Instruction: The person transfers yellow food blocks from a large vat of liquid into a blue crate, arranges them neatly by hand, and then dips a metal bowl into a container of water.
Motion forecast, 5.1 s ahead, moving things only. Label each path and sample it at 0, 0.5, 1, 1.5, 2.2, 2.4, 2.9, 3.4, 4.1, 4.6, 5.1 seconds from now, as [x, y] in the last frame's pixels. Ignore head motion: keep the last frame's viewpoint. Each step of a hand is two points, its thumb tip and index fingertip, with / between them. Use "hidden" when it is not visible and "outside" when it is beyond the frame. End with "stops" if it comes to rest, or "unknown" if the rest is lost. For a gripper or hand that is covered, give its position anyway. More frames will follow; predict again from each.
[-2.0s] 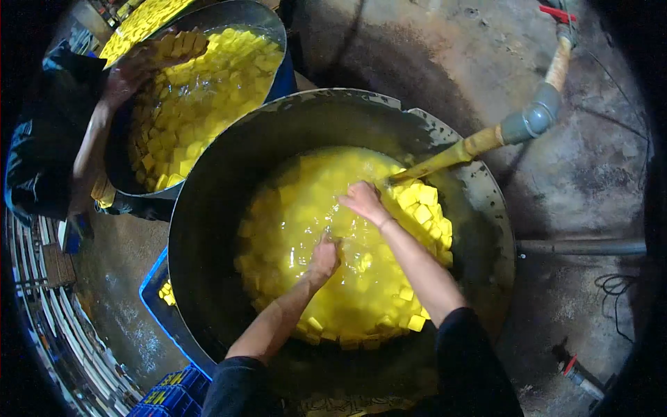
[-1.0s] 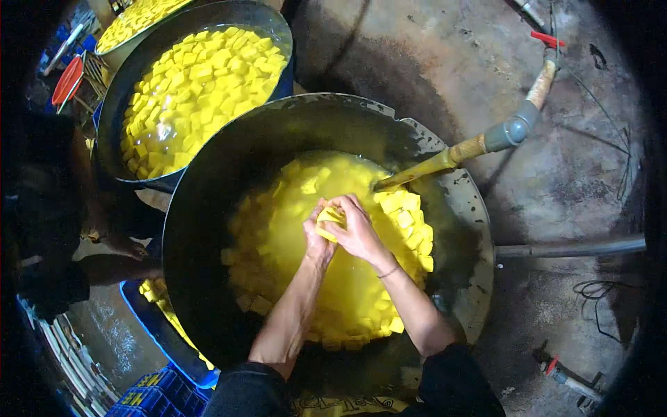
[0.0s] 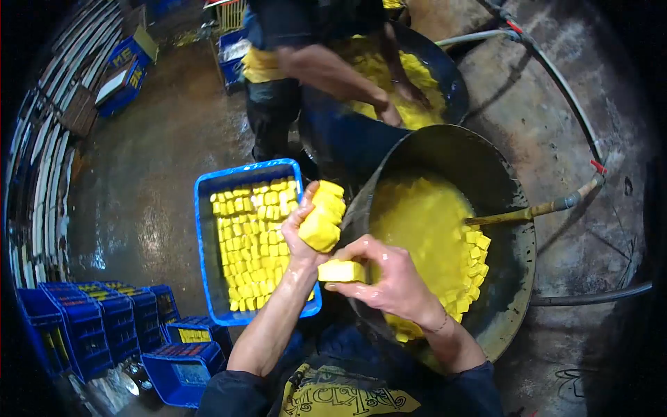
stack of yellow tofu blocks: [323, 217] [260, 258] [278, 275] hidden hidden hidden hidden hidden hidden hidden hidden
stack of yellow tofu blocks: hidden hidden hidden hidden hidden hidden hidden [443, 215] [463, 157] [333, 196] [243, 276]
left hand: [307, 207]/[318, 185] [242, 245]/[269, 244] [271, 262]/[275, 271] [390, 189]/[391, 180] [404, 263]/[401, 256] [437, 226]/[429, 229] [424, 217]/[420, 206] [436, 206]/[439, 206] [455, 138]/[464, 134] [317, 182]/[331, 165] [224, 262]/[246, 257]
right hand: [338, 288]/[343, 260] [244, 258]/[251, 253] [278, 269]/[289, 271] [420, 274]/[423, 260] [416, 285]/[416, 286] [450, 238]/[447, 240] [439, 205]/[436, 199] [447, 216]/[451, 212] [407, 260]/[409, 246] [368, 277]/[372, 247] [231, 280]/[234, 270]

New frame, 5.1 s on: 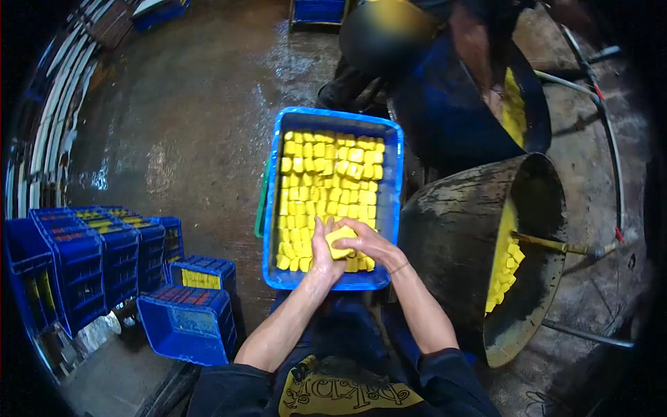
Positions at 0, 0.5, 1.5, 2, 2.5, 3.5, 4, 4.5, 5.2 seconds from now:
stack of yellow tofu blocks: [341, 241] [309, 249] hidden hidden hidden hidden hidden hidden hidden
stack of yellow tofu blocks: hidden hidden hidden hidden [504, 229] [565, 187] [456, 217] [367, 220] hidden
left hand: [316, 219]/[338, 217] [310, 266]/[307, 252] [449, 248]/[443, 241] [465, 214]/[465, 213] [500, 213]/[501, 217] [566, 175]/[570, 166] [454, 207]/[457, 194] [345, 210]/[362, 212] [380, 229]/[384, 213]
right hand: [336, 246]/[333, 232] [303, 225]/[310, 219] [461, 275]/[462, 271] [492, 224]/[494, 224] [507, 234]/[507, 228] [457, 252]/[457, 243] [481, 275]/[487, 252] [367, 215]/[363, 213] [405, 222]/[405, 207]

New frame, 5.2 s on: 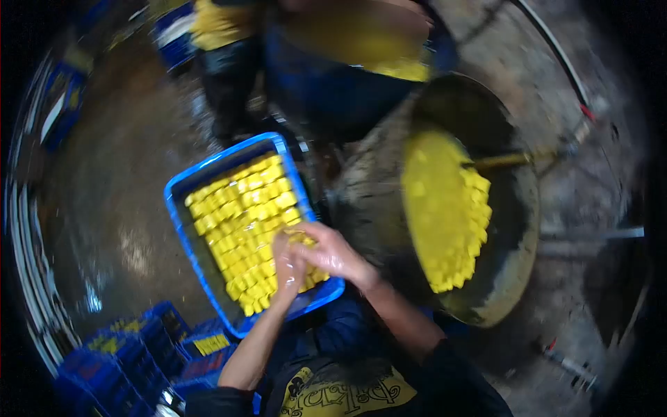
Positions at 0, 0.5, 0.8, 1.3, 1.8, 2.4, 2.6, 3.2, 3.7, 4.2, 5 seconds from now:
stack of yellow tofu blocks: hidden hidden hidden hidden [444, 172] [460, 146] [480, 119] [347, 206] [250, 262] [247, 284] hidden
left hand: [297, 251]/[292, 234] [437, 212]/[434, 204] [392, 224]/[387, 223] [418, 200]/[415, 191] [436, 159]/[437, 157] [457, 136]/[458, 129] [475, 105]/[478, 97] [331, 199]/[333, 180] [224, 262]/[245, 248] [280, 288]/[271, 275] [432, 213]/[431, 209]
right hand: [296, 250]/[296, 230] [438, 222]/[436, 219] [419, 231]/[417, 221] [423, 158]/[427, 152] [452, 174]/[448, 170] [442, 181]/[442, 184] [417, 204]/[420, 204] [408, 290]/[406, 257] [237, 267]/[239, 265] [224, 276]/[237, 255] [441, 231]/[441, 228]

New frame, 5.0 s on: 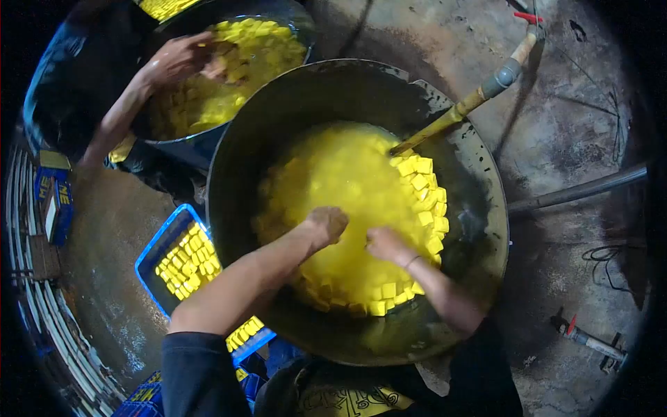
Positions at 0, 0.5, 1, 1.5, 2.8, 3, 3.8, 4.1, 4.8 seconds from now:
stack of yellow tofu blocks: hidden hidden hidden [353, 175] [167, 240] [171, 298] [200, 329] [200, 319] hidden
left hand: [336, 235]/[336, 228] [345, 225]/[342, 223] [351, 211]/[354, 202] [334, 173]/[339, 167] [149, 241]/[148, 222] [168, 282]/[171, 264] [214, 329]/[204, 319] [206, 321]/[190, 316] [334, 239]/[335, 231]
right hand: [368, 244]/[370, 239] [363, 247]/[362, 237] [347, 157]/[348, 153] [365, 179]/[363, 168] [217, 290]/[208, 258] [171, 332]/[158, 302] [189, 324]/[193, 303] [190, 302]/[197, 290] [373, 252]/[372, 243]

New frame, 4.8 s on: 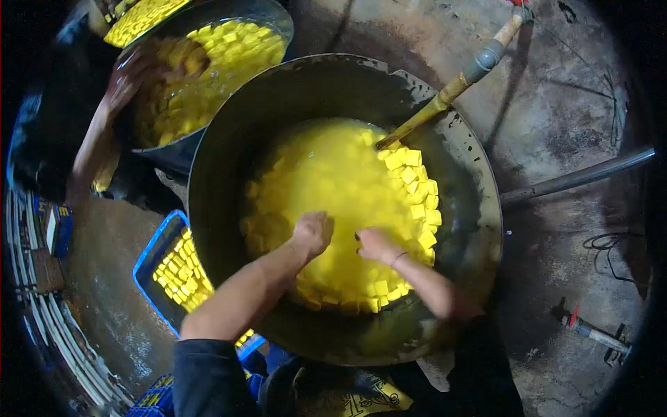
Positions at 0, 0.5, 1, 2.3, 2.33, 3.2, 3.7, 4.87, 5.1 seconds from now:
stack of yellow tofu blocks: hidden hidden hidden [292, 146] [282, 138] [181, 329] [206, 289] hidden hidden
left hand: [321, 238]/[322, 230] [302, 226]/[301, 222] [318, 205]/[318, 203] [272, 140]/[271, 125] [260, 135]/[258, 119] [171, 305]/[171, 288] [226, 296]/[218, 288] [241, 290]/[225, 274] [251, 303]/[226, 293]
right hand: [363, 249]/[361, 240] [361, 234]/[355, 228] [322, 167]/[323, 165] [311, 184]/[311, 180] [305, 201]/[303, 192] [186, 354]/[152, 317] [194, 304]/[206, 293] [444, 302]/[446, 299] [447, 264]/[441, 266]

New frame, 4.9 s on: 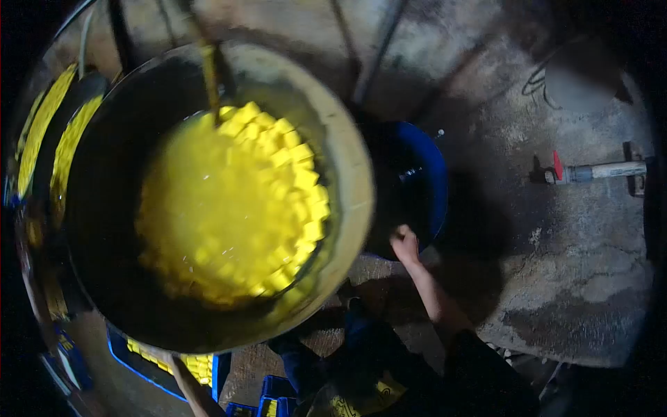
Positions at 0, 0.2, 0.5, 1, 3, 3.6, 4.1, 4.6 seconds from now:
metal bowl: hidden hidden hidden hidden hidden hidden [450, 127] [387, 205]
left hand: [176, 322]/[158, 313] [166, 327]/[145, 326] [167, 321]/[147, 321] [269, 324]/[248, 316] [348, 120]/[334, 114] [351, 124]/[334, 116] [354, 130]/[332, 110] [357, 264]/[317, 261]
right hand: [386, 236]/[390, 232] [378, 195]/[376, 201] [361, 191]/[361, 193] [366, 214]/[363, 213] [414, 173]/[415, 175] [421, 140]/[421, 142] [460, 144]/[471, 131] [397, 218]/[398, 205]

